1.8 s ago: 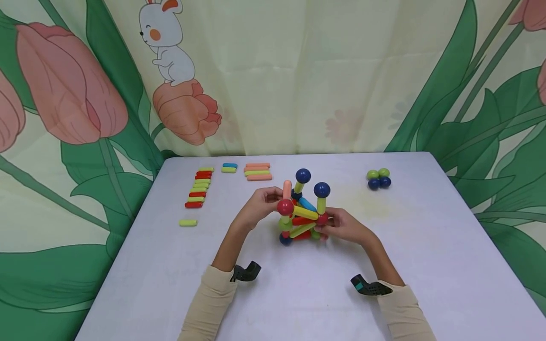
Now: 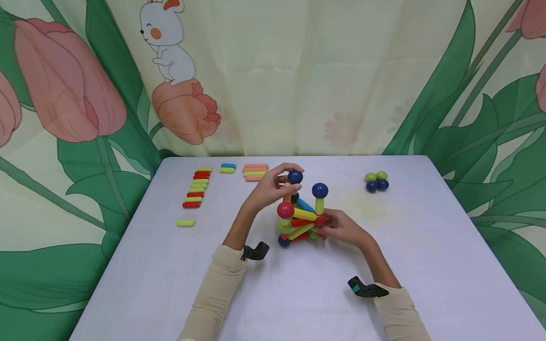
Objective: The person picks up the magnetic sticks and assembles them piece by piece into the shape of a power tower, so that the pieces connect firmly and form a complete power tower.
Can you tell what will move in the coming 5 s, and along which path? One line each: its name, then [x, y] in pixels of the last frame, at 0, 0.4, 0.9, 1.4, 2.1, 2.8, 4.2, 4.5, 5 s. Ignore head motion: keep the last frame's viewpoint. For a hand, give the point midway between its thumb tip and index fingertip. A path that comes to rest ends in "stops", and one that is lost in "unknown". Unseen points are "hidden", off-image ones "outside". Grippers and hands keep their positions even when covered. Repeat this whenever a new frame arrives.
magnetic stick-and-ball tower: [301, 214] [301, 214] [303, 211] [305, 203] [305, 203] [300, 205] stops
long pink magnetic stick: [288, 197] [288, 197] [291, 199] [300, 199] [300, 198] [296, 203] [294, 207] stops
long pink magnetic stick: [255, 179] [255, 179] [255, 179] [260, 178] [264, 184] [292, 174] [293, 180] stops
left hand: [304, 179] [295, 177] [294, 177] [260, 177] [265, 186] [292, 179] [308, 177] [309, 174] [317, 175]
right hand: [315, 225] [315, 224] [322, 213] [325, 197] [328, 193] [322, 196] stops

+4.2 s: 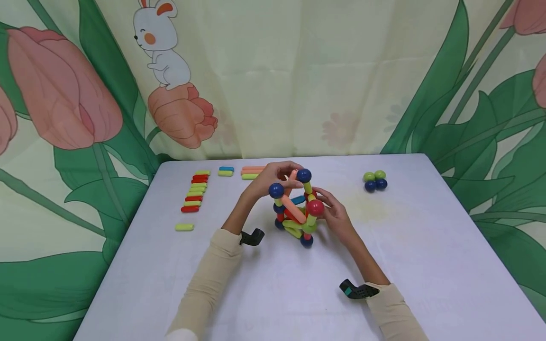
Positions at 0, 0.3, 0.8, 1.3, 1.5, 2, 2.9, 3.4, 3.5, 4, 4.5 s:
short lime magnetic stick: [225, 173] [225, 173] [225, 173] [225, 173] [225, 173] [225, 173] [225, 173] [225, 173] [225, 173] [227, 175] [246, 175]
left hand: [306, 178] [307, 175] [314, 177] [317, 177] [316, 177] [315, 178] [295, 188] [258, 186] [246, 181] [231, 176] [251, 177]
right hand: [318, 196] [317, 197] [317, 197] [317, 197] [316, 198] [316, 198] [313, 211] stops

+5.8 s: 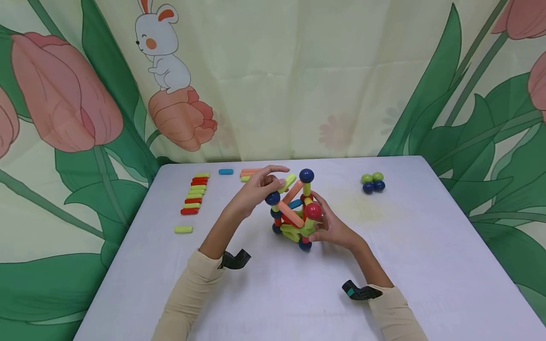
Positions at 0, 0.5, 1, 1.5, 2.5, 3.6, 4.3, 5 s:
long pink magnetic stick: [293, 192] [293, 193] [294, 191] [293, 193] [299, 194] [302, 196] stops
short lime magnetic stick: [288, 183] [289, 181] [291, 181] [295, 181] [298, 184] [302, 186] stops
short lime magnetic stick: [183, 229] [183, 229] [183, 229] [183, 229] [183, 229] [263, 212] [289, 199] [290, 199]
left hand: [290, 177] [305, 176] [308, 172] [308, 174] [224, 196] [263, 206] [283, 185] [288, 186]

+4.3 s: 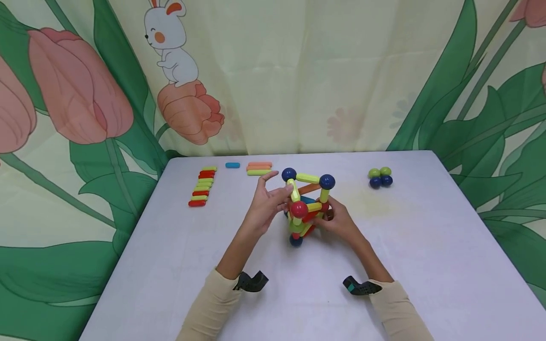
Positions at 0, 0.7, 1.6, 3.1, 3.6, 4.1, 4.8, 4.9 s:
magnetic stick-and-ball tower: [305, 207] [305, 207] [307, 204] [312, 197] [313, 196] [313, 198] stops
short lime magnetic stick: [308, 178] [308, 178] [311, 176] [321, 167] stops
short blue magnetic stick: [233, 165] [233, 165] hidden [316, 172] [312, 178] [317, 184] stops
left hand: [288, 178] [293, 179] [246, 168] [320, 175] [318, 183] [336, 183] stops

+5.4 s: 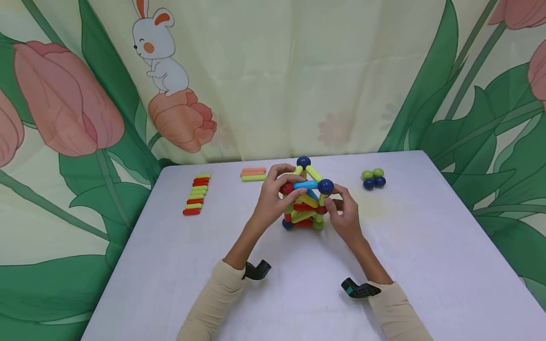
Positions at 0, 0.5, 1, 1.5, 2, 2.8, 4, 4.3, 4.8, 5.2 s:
magnetic stick-and-ball tower: [305, 200] [304, 201] [304, 200] [304, 200] [303, 201] [303, 201] [304, 200] [306, 197] [315, 193] [316, 193]
short blue magnetic stick: [305, 186] [306, 188] [305, 187] [306, 187] [304, 188] [304, 188] [306, 187] [309, 184] [322, 178] [322, 178]
short red magnetic stick: [191, 211] [191, 211] [191, 211] [195, 211] [216, 200] [268, 172] [287, 174] [291, 174] [309, 175] [309, 175]
short lime magnetic stick: [194, 206] [194, 206] [194, 206] [194, 206] [194, 206] [194, 206] hidden hidden [196, 209] [206, 211]
left hand: [308, 187] [303, 183] [288, 199] [196, 211] [201, 222] [276, 175] [217, 190] [201, 214] [197, 210] [207, 212]
right hand: [329, 195] [330, 192] [320, 203] [317, 204] [316, 203] [316, 203] [318, 205] [321, 200] [335, 191] [331, 197]

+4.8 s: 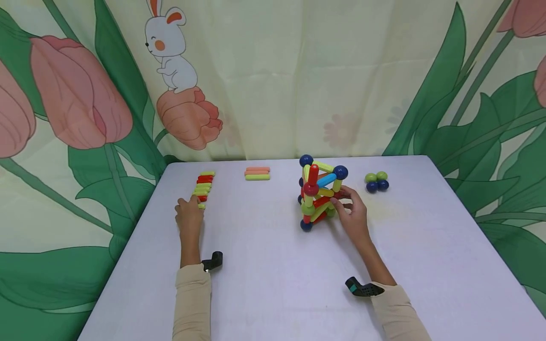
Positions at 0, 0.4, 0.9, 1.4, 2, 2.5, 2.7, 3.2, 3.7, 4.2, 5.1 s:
long pink magnetic stick: hidden hidden hidden hidden [310, 191] [310, 192] [310, 192] [312, 193] [315, 201] [323, 200] [322, 200]
short lime magnetic stick: [323, 167] [323, 166] [323, 167] [324, 167] [318, 166] [319, 166] [319, 166] [317, 167] [306, 176] [311, 175] [311, 176]
short lime magnetic stick: [306, 173] [306, 173] [307, 173] [307, 174] [312, 178] [312, 178] [312, 178] [313, 180] [316, 190] [323, 189] [323, 189]
short red magnetic stick: [313, 175] [313, 175] [313, 175] [313, 175] [327, 177] [329, 177] [329, 177] [332, 177] [338, 175] [343, 171] [344, 172]
short lime magnetic stick: [200, 206] [209, 208] [275, 161] [306, 147] [301, 154] [302, 154] [302, 154] [301, 157] [297, 177] [306, 180] [305, 180]
short red magnetic stick: [202, 198] [202, 198] [202, 198] [202, 198] [202, 198] [202, 198] [202, 198] [208, 202] [263, 179] [303, 147] [316, 151]
left hand: [201, 207] [211, 209] [281, 164] [313, 150] [299, 162] [206, 193] [196, 201] [205, 208] [263, 183] [303, 155] [321, 156]
right hand: [339, 193] [335, 199] [331, 197] [331, 197] [334, 198] [345, 189] [333, 193] [325, 195] [329, 202] [335, 198] [350, 193]

